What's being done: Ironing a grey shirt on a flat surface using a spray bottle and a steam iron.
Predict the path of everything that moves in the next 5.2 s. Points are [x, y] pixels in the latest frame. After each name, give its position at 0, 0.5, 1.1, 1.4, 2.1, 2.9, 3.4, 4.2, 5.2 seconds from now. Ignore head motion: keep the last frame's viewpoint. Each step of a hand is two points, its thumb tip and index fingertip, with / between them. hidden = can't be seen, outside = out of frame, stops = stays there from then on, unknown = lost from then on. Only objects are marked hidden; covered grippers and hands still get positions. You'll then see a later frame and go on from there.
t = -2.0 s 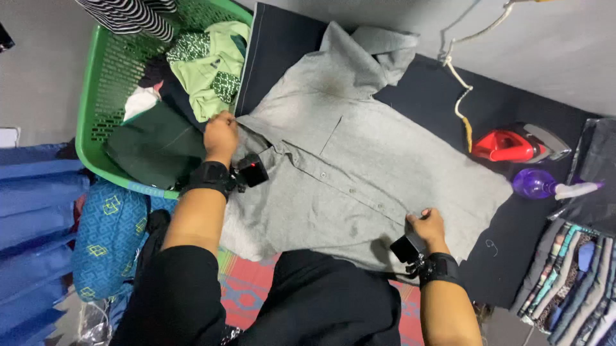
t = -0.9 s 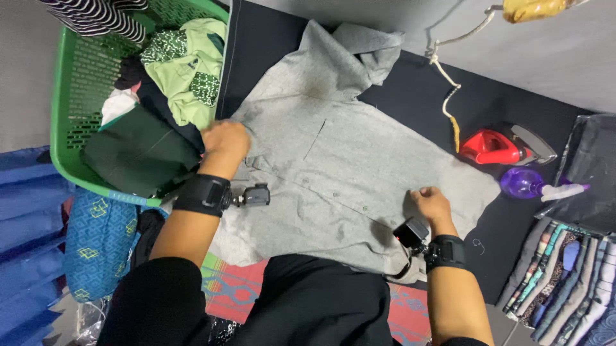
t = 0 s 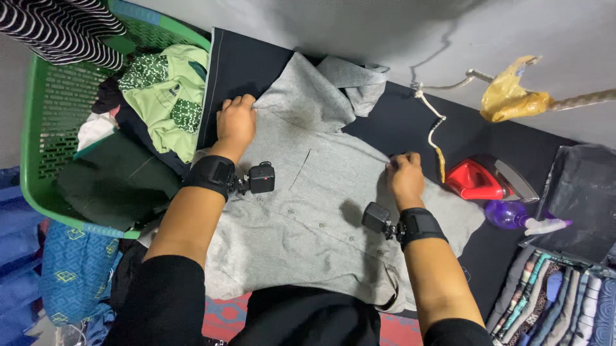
left hand: [254, 112]/[252, 102] [258, 174]/[250, 158] [230, 166]/[199, 145] [229, 173]/[208, 144] [267, 227]/[276, 207] [295, 245]/[302, 218] [298, 239]/[309, 214] [348, 176]/[348, 148] [346, 213]/[347, 171]
right hand: [389, 167]/[393, 161] [360, 198]/[371, 174] [358, 230]/[368, 203] [359, 234]/[369, 204] [369, 263]/[393, 228] [428, 272]/[433, 275] [436, 284]/[443, 284] [457, 221]/[462, 225] [449, 236]/[471, 237]

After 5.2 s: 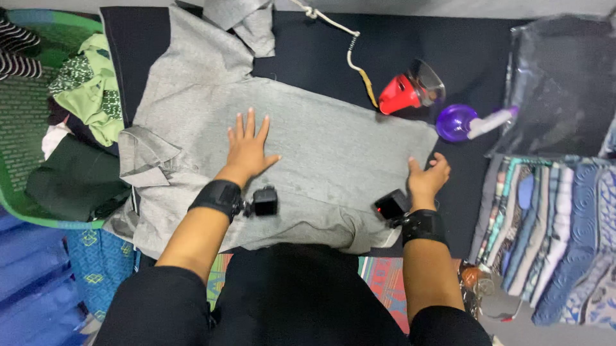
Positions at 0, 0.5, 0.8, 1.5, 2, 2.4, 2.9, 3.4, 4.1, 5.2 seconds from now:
grey button-up shirt: [274, 154] [274, 145] stops
purple spray bottle: [466, 123] [466, 123] [466, 123] [466, 123] [466, 123] [476, 111] [426, 164] [302, 153] [284, 159] [384, 197]
left hand: [279, 158]/[267, 116] [264, 191]/[259, 156] [260, 196]/[257, 162] [258, 201]/[251, 169] [253, 206]/[244, 173] [247, 206]/[239, 174] [193, 158]/[187, 150] [157, 121]/[149, 109] [165, 89]/[155, 69] [204, 156]/[194, 143]
right hand: [411, 160]/[436, 154] [404, 196]/[413, 200] [402, 203]/[415, 210] [382, 194]/[389, 169] [439, 153]/[480, 137] [473, 106]/[497, 100] [443, 145]/[446, 147] [293, 153]/[287, 130] [277, 163]/[266, 137] [371, 191]/[375, 175]

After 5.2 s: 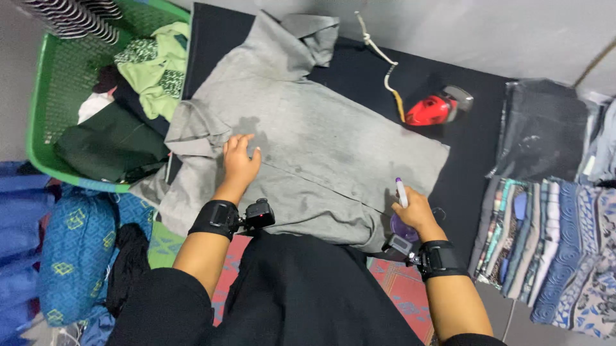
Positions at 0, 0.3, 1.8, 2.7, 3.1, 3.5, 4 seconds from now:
purple spray bottle: [402, 213] [423, 230] [490, 166] [482, 165] stops
red steam iron: [438, 107] [438, 107] [438, 107] [463, 106] [435, 148] [401, 168] [400, 172]
left hand: [257, 150]/[252, 136] [285, 159]/[282, 145] [332, 176]/[330, 152] [331, 181]/[329, 153] [330, 180]/[329, 152] [309, 189]/[308, 166] [308, 185]/[304, 163]
right hand: [393, 205]/[398, 192] [418, 221]/[423, 207] [487, 163]/[538, 161] [436, 107]/[441, 109] [446, 140]/[439, 143] [408, 157]/[402, 163] [409, 162]/[405, 171]

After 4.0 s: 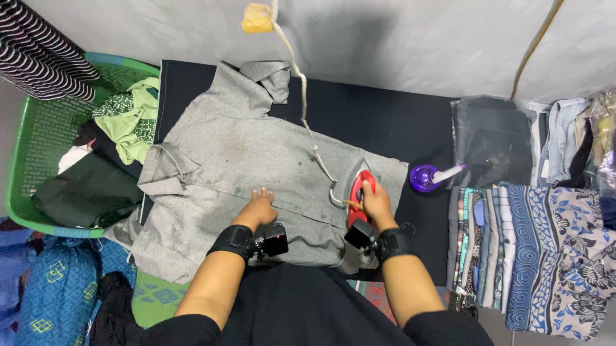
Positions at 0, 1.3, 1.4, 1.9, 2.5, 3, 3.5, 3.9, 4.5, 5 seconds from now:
red steam iron: [360, 192] [381, 193] [384, 190] [385, 212] [390, 197] [383, 208] [387, 192] [376, 214] [320, 193] [327, 204]
left hand: [275, 213]/[271, 192] [276, 213]/[270, 192] [276, 212]/[271, 192] [278, 213]/[278, 195] [277, 215]/[279, 197] [279, 217]/[280, 198] [278, 217]/[281, 198] [273, 217]/[276, 198] [252, 220]/[251, 196] [251, 220]/[248, 195]
right hand: [365, 181]/[364, 191] [391, 183]/[387, 191] [396, 176]/[391, 184] [395, 204]/[391, 211] [401, 186]/[396, 193] [391, 198]/[394, 203] [393, 178]/[395, 185] [372, 212]/[374, 210] [311, 191]/[318, 190] [319, 207]/[320, 204]

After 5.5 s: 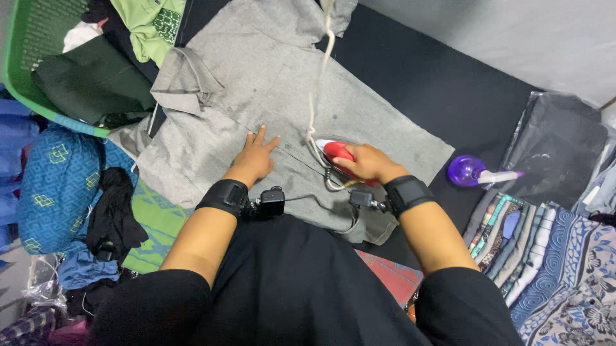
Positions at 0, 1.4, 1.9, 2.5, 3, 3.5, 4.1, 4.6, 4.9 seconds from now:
red steam iron: [343, 159] [350, 156] [369, 154] [345, 91] [372, 127] [402, 155] [411, 172] [428, 168] [420, 176]
left hand: [267, 163]/[279, 136] [274, 163]/[280, 134] [280, 155]/[279, 134] [285, 159]/[283, 136] stops
right hand: [335, 160]/[341, 158] [344, 150]/[351, 144] [366, 148]/[373, 145] [341, 79]/[350, 84] [373, 117]/[379, 122] [411, 141]/[413, 148] [423, 161]/[425, 171] [444, 154]/[440, 166] [433, 166]/[435, 177]

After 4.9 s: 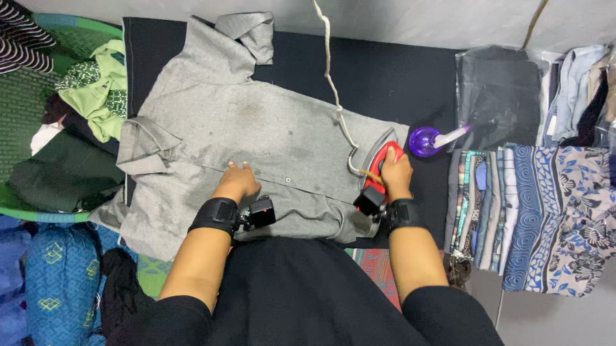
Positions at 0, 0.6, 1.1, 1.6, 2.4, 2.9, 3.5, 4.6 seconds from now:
red steam iron: [383, 161] [390, 160] [358, 180] [305, 136] [274, 108] [283, 114] [247, 97] [306, 116]
left hand: [255, 184]/[243, 161] [253, 185]/[245, 161] [251, 184]/[242, 161] [249, 182]/[238, 158] [249, 174]/[244, 165] [192, 80]/[169, 53] [182, 60]/[174, 52] [248, 164]/[240, 136]
right hand: [390, 148]/[397, 157] [398, 147]/[400, 160] [356, 176]/[360, 171] [298, 131]/[307, 126] [262, 99]/[271, 100] [279, 114]/[288, 109] [241, 91]/[249, 88] [303, 103]/[314, 107]

